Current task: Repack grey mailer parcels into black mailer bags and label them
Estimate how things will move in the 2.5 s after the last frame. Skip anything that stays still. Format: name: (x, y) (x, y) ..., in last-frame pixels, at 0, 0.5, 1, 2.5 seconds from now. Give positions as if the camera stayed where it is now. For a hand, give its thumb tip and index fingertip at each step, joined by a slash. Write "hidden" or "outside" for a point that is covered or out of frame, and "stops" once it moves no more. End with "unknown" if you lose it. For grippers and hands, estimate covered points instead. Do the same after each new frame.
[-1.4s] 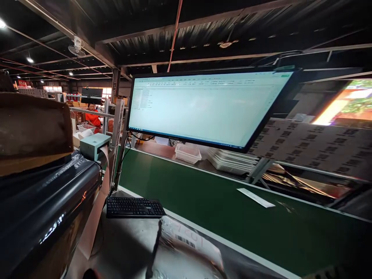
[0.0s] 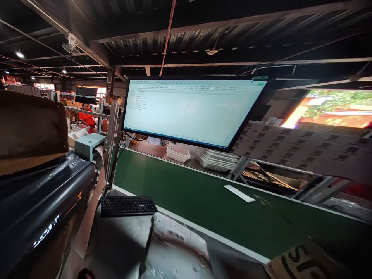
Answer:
black handheld barcode scanner: hidden hidden outside (195, 241)

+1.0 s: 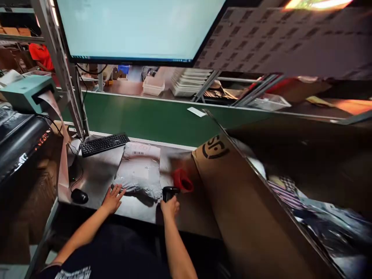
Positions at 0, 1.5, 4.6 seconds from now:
black handheld barcode scanner: (170, 194) (153, 152) (173, 188)
grey mailer parcel: (139, 170) (139, 170) (151, 162)
left hand: (119, 203)/(125, 190) (76, 122)/(73, 118) (137, 167)/(134, 165)
right hand: (165, 203)/(174, 199) (146, 154)/(153, 160) (165, 185)/(164, 189)

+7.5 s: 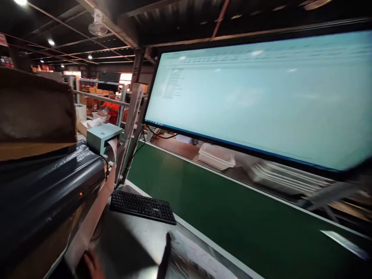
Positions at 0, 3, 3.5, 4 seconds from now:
right hand: (78, 269)/(77, 248) outside outside outside

